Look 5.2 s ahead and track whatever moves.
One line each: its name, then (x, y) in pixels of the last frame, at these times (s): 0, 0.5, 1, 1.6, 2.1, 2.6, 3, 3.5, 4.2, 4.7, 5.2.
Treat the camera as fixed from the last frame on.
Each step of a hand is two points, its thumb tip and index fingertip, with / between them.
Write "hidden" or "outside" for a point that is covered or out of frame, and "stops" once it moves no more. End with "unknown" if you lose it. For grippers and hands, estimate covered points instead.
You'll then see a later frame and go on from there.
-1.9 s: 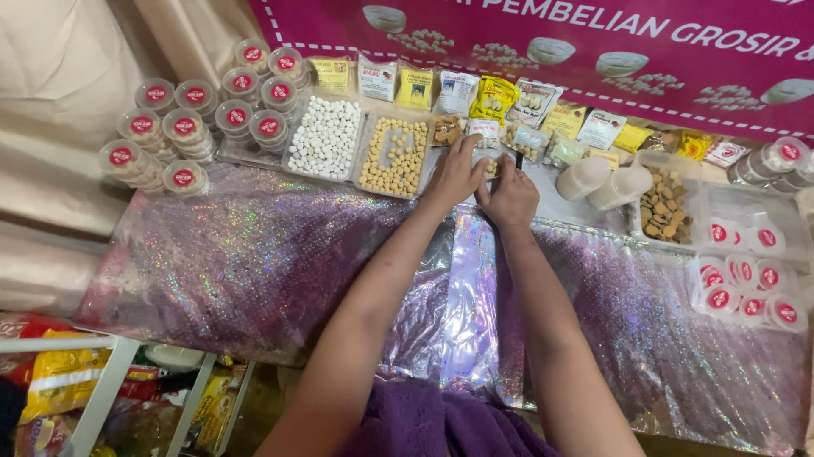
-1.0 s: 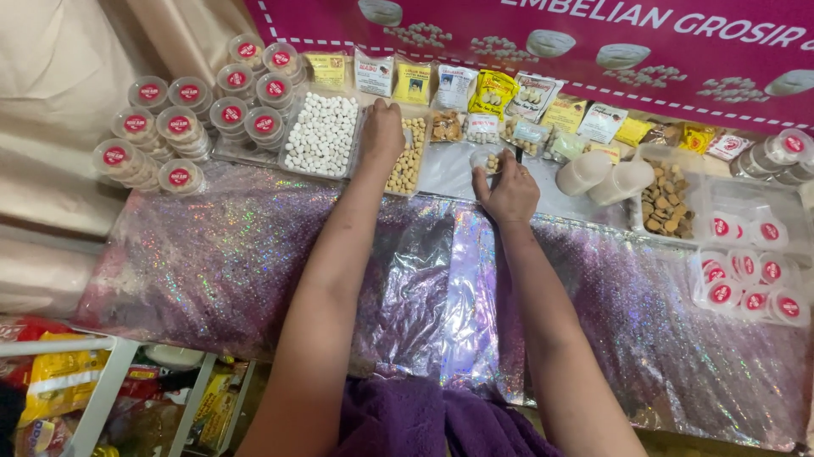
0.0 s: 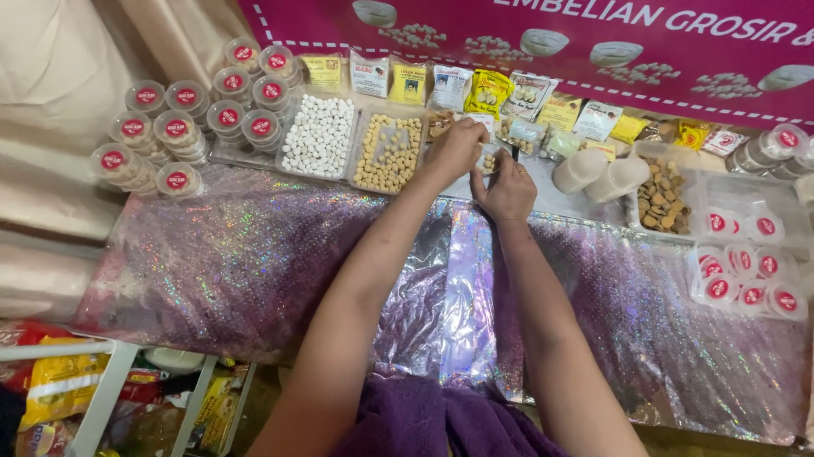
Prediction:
left hand: (478, 149)/(482, 144) (474, 150)/(475, 145) (481, 152)/(477, 153) (480, 152)/(476, 152) (483, 157)/(480, 157) (484, 158)/(483, 157) (489, 143)/(492, 135) (397, 150)/(396, 147) (407, 145)/(406, 141) (409, 138)/(406, 130) (413, 134)/(407, 125)

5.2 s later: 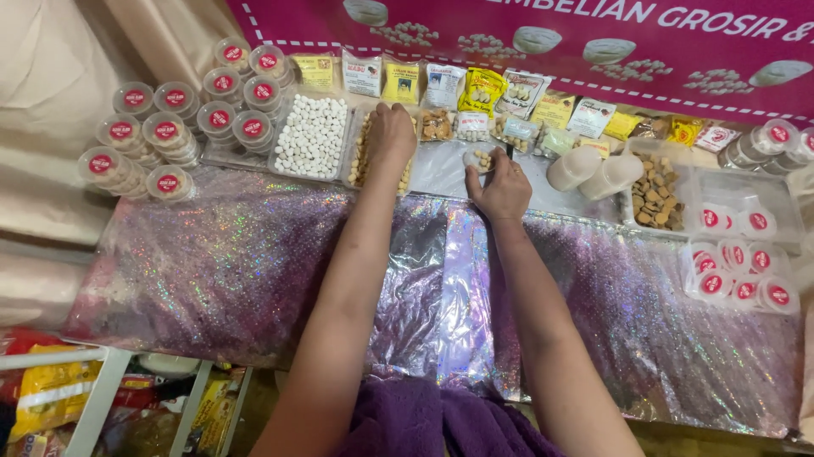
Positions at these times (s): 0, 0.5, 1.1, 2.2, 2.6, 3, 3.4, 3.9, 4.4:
left hand: (405, 133)/(400, 124) (477, 147)/(464, 143) (483, 156)/(476, 157) (479, 159)/(474, 157) (479, 157)/(474, 157) (478, 158)/(474, 157) (478, 157)/(474, 157) (479, 159)/(475, 155) (471, 150)/(470, 139)

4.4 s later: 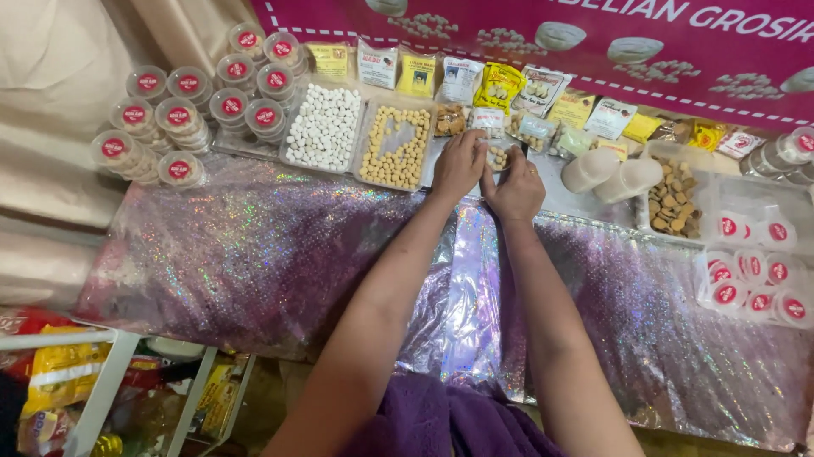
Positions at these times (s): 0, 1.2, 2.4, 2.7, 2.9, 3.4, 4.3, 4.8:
left hand: (486, 145)/(485, 134) (401, 126)/(397, 119) (496, 155)/(490, 147) (495, 153)/(491, 150) (492, 148)/(489, 148) (495, 147)/(489, 154) (497, 148)/(491, 153) (492, 145)/(489, 144)

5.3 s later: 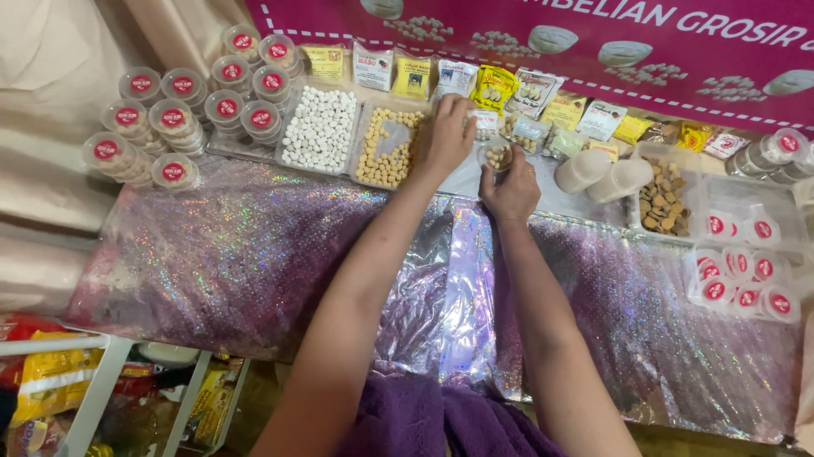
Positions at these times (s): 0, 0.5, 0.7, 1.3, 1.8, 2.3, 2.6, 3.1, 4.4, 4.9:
left hand: (475, 119)/(475, 109) (395, 111)/(393, 111) (394, 108)/(394, 110) (391, 106)/(387, 104) (489, 137)/(480, 125) (499, 139)/(496, 125) (493, 150)/(491, 145) (493, 157)/(492, 146) (500, 173)/(495, 132) (497, 176)/(495, 139)

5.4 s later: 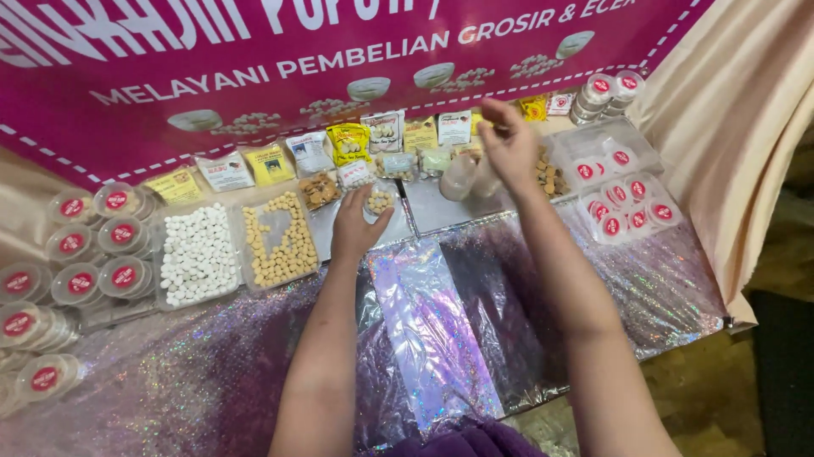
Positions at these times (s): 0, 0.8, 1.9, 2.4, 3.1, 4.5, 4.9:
clear round lid with red label: (621, 157) hidden (609, 142) (624, 132) (520, 64) (374, 193) (374, 197)
left hand: (390, 212)/(369, 186) (393, 208)/(371, 183) (394, 208)/(372, 184) (395, 208)/(373, 184) (382, 201)/(360, 175) (377, 223)/(370, 182) (376, 217)/(368, 192)
right hand: (478, 123)/(481, 98) (614, 148)/(628, 150) (600, 135)/(604, 142) (621, 124)/(618, 128) (525, 56)/(548, 46) (383, 194)/(382, 174) (378, 196)/(379, 175)

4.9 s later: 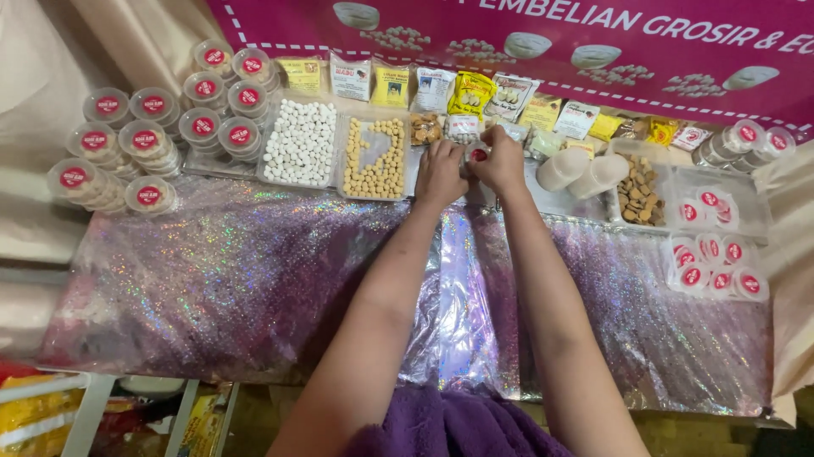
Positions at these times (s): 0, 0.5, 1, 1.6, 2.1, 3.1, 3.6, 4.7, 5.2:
small clear plastic cup: (476, 161) (476, 158) (474, 162) (463, 160) (461, 160) (453, 141) (469, 151) (463, 147) (470, 146)
clear round lid with red label: (478, 155) (476, 153) (474, 157) (463, 155) (461, 156) (453, 137) (473, 152) (463, 145) (471, 146)
left hand: (462, 176)/(465, 150) (472, 154)/(467, 142) (471, 149)/(465, 148) (457, 137)/(460, 144) (463, 139)/(460, 147) (440, 125)/(445, 128) (473, 153)/(460, 160) (448, 139)/(452, 147) (461, 144)/(457, 153)
right hand: (474, 157)/(483, 138) (468, 151)/(491, 138) (464, 162)/(480, 146) (456, 151)/(468, 161) (468, 142)/(469, 162) (454, 142)/(452, 154) (492, 133)/(472, 153) (486, 140)/(468, 157) (497, 137)/(472, 153)

